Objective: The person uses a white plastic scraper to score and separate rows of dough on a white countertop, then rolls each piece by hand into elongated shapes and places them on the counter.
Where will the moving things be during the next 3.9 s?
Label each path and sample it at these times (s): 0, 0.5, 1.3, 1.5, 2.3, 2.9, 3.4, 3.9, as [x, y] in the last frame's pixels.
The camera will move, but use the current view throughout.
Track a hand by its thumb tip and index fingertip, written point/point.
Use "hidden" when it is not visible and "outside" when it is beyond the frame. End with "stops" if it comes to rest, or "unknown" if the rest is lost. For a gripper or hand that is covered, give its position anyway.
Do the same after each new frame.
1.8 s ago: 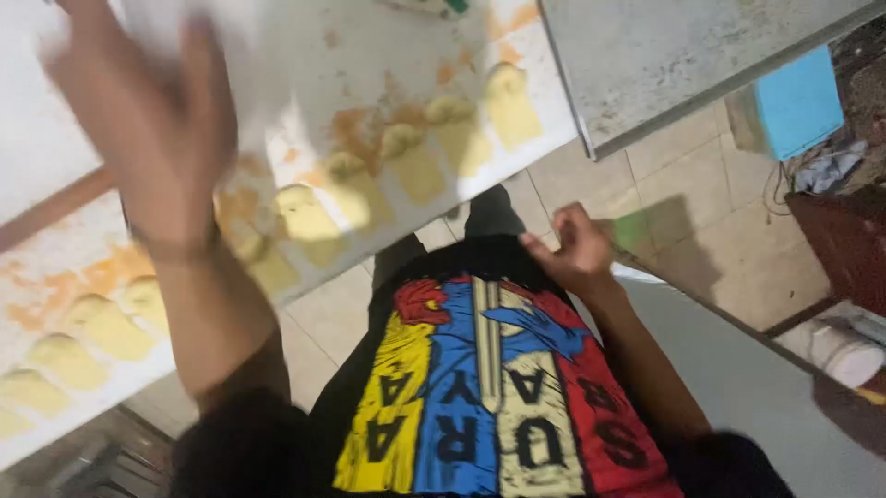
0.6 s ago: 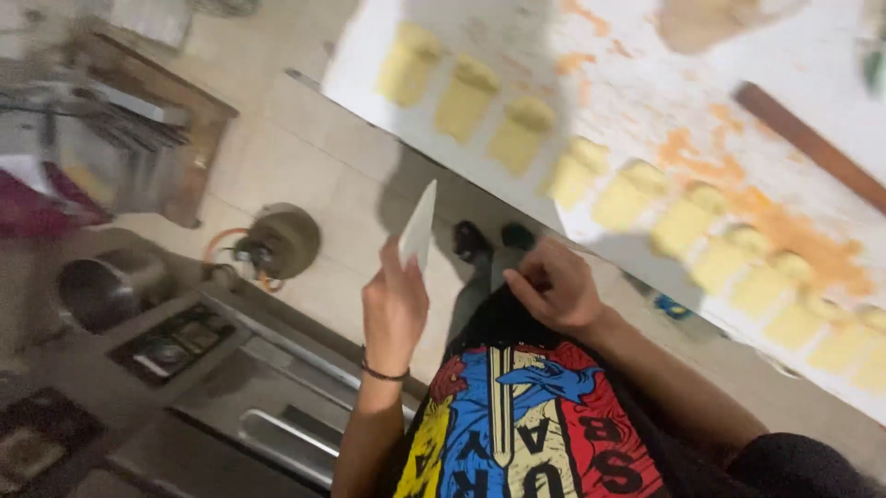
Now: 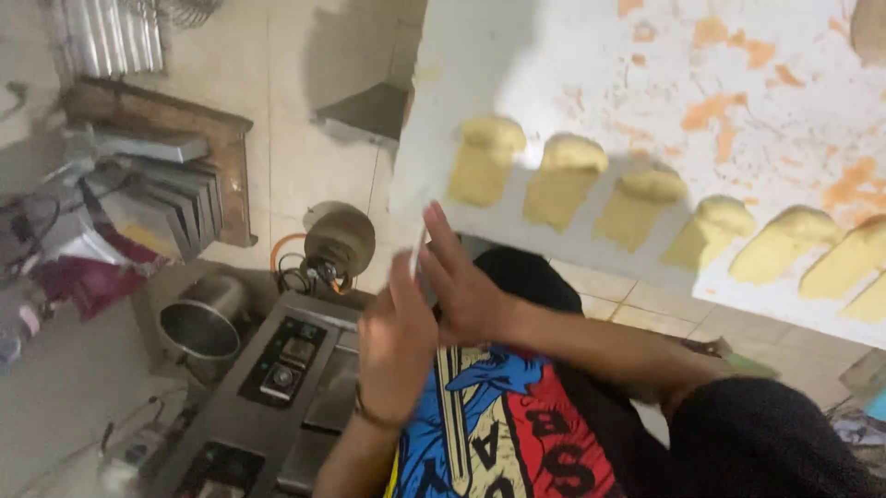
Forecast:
white plastic dough scraper: [421, 249] [445, 217] [447, 206] [452, 229] [468, 251] [494, 237] [487, 284] [504, 227]
left hand: [423, 274]/[410, 251] [458, 267]/[437, 242] [468, 253]/[443, 235] [465, 271]/[447, 246] [481, 278]/[464, 262] [507, 260]/[488, 258] [505, 321]/[488, 323] [517, 272]/[505, 255]
right hand: [402, 329]/[422, 251] [429, 313]/[451, 241] [440, 300]/[445, 220] [440, 325]/[433, 276] [465, 311]/[461, 290] [505, 298]/[502, 274] [469, 350]/[472, 324] [486, 313]/[489, 258]

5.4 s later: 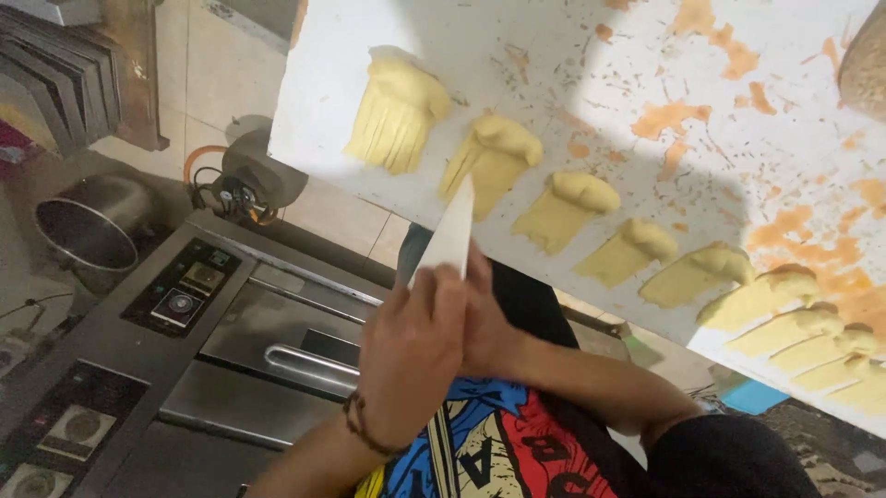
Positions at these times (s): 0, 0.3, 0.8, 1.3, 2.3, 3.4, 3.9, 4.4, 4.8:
white plastic dough scraper: [450, 243] [467, 224] [459, 268] [478, 278] [544, 273] [545, 296] [562, 345] [598, 321] [618, 332]
left hand: [461, 286]/[446, 279] [473, 266]/[462, 262] [463, 309]/[458, 307] [480, 316]/[478, 320] [591, 312]/[557, 311] [562, 342]/[558, 350] [598, 385]/[577, 400] [613, 370]/[612, 371] [622, 375]/[617, 368]
right hand: [402, 323]/[402, 299] [430, 312]/[430, 295] [427, 374]/[437, 328] [442, 382]/[449, 333] [491, 360]/[500, 324] [497, 387]/[495, 346] [511, 399]/[555, 358] [561, 421]/[558, 353] [587, 441]/[590, 370]

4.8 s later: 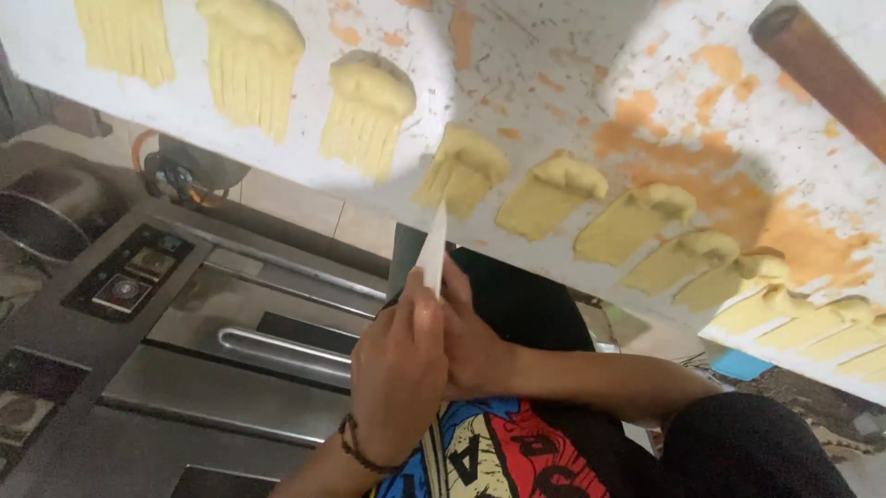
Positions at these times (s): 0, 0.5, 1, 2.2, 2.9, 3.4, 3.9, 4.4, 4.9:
white plastic dough scraper: [433, 257] [462, 238] [491, 268] [516, 283] [537, 278] [520, 321] [614, 290] [631, 276] [626, 305]
left hand: [431, 305]/[423, 297] [465, 271]/[458, 281] [494, 301]/[488, 316] [522, 312]/[516, 325] [539, 324]/[536, 315] [522, 350]/[518, 365] [609, 343]/[615, 333] [630, 312]/[645, 323] [636, 333]/[638, 349]
right hand: [403, 385]/[401, 302] [423, 342]/[428, 283] [454, 373]/[466, 303] [474, 395]/[476, 327] [491, 372]/[501, 335] [474, 388]/[522, 329] [557, 373]/[571, 339] [578, 373]/[573, 343] [584, 412]/[576, 352]

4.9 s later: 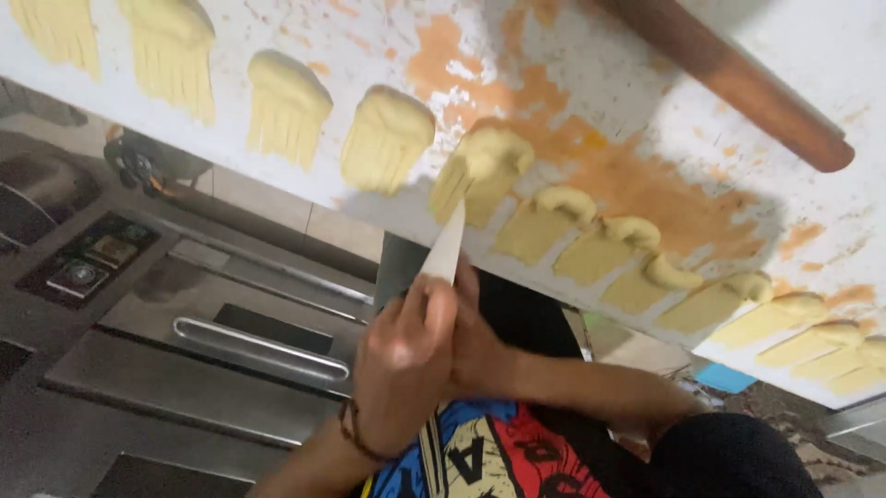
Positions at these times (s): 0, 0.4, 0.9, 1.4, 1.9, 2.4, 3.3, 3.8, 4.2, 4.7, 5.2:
white plastic dough scraper: [443, 257] [461, 263] [452, 298] [515, 272] [512, 291] [534, 277] [604, 311] [596, 329] [607, 333] [624, 322] [637, 339]
left hand: [437, 282]/[431, 297] [456, 292]/[447, 306] [442, 345]/[440, 331] [510, 305]/[509, 317] [515, 330]/[514, 341] [539, 315]/[540, 326] [634, 344]/[611, 353] [588, 369]/[593, 384] [603, 388]/[619, 392] [623, 367]/[639, 380] [649, 386]/[655, 404]
right hand: [404, 374]/[404, 311] [414, 365]/[445, 292] [440, 421]/[439, 332] [470, 369]/[479, 317] [483, 389]/[478, 344] [498, 430]/[488, 396] [537, 398]/[553, 379] [552, 409]/[552, 385] [564, 422]/[561, 401] [569, 445]/[555, 414] [597, 415]/[608, 411]

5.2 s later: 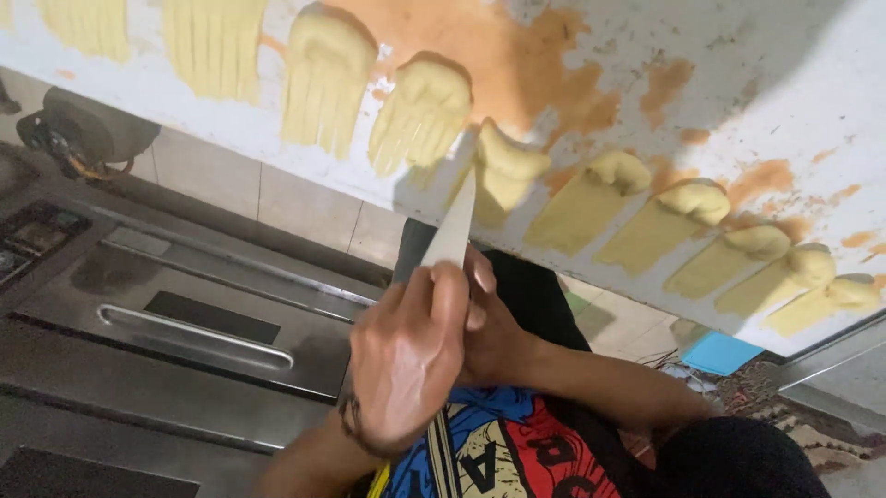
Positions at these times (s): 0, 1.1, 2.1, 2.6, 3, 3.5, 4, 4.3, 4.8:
white plastic dough scraper: [451, 230] [490, 234] [499, 309] [559, 268] [567, 273] [598, 255] [594, 283] [576, 318] [620, 317]
left hand: [437, 275]/[446, 300] [502, 278]/[500, 289] [489, 357]/[490, 361] [556, 316]/[557, 329] [596, 320]/[579, 332] [594, 304]/[625, 316] [621, 351]/[623, 346] [611, 372]/[613, 371] [599, 382]/[636, 373]
right hand: [419, 340]/[440, 337] [449, 358]/[476, 354] [456, 425]/[450, 381] [515, 370]/[526, 356] [532, 389]/[538, 377] [528, 365]/[529, 357] [539, 389]/[535, 381] [542, 417]/[537, 408] [539, 379]/[575, 356]

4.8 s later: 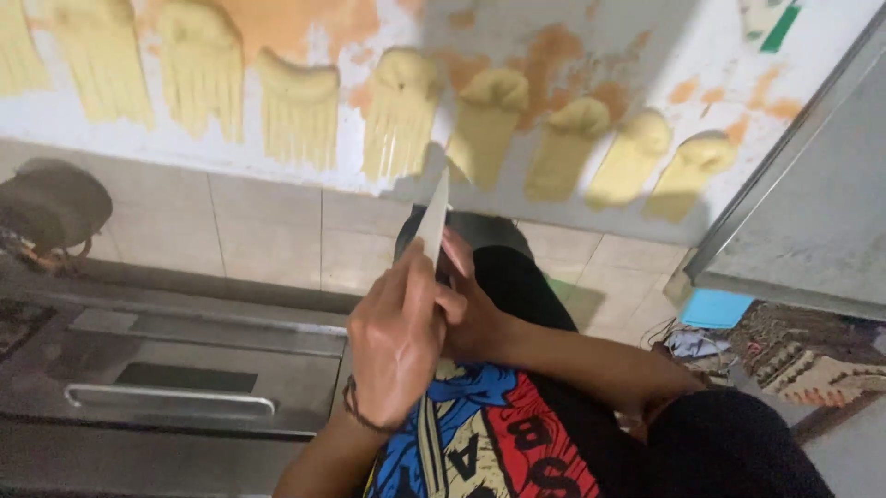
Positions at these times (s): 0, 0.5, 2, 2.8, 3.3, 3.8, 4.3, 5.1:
white plastic dough scraper: [433, 221] [465, 168] [509, 175] [560, 197] [570, 191] [586, 212] [592, 210] [577, 277]
left hand: [414, 282]/[426, 255] [472, 209]/[481, 228] [535, 221]/[526, 211] [578, 235]/[588, 248] [599, 221]/[591, 231] [617, 259]/[616, 247] [638, 238]/[620, 254] [571, 323]/[573, 318]
right hand: [400, 316]/[416, 278] [439, 268]/[435, 219] [504, 358]/[501, 354] [531, 255]/[543, 259] [536, 265]/[551, 251] [542, 292]/[562, 263] [540, 309]/[564, 269] [525, 355]/[565, 326]

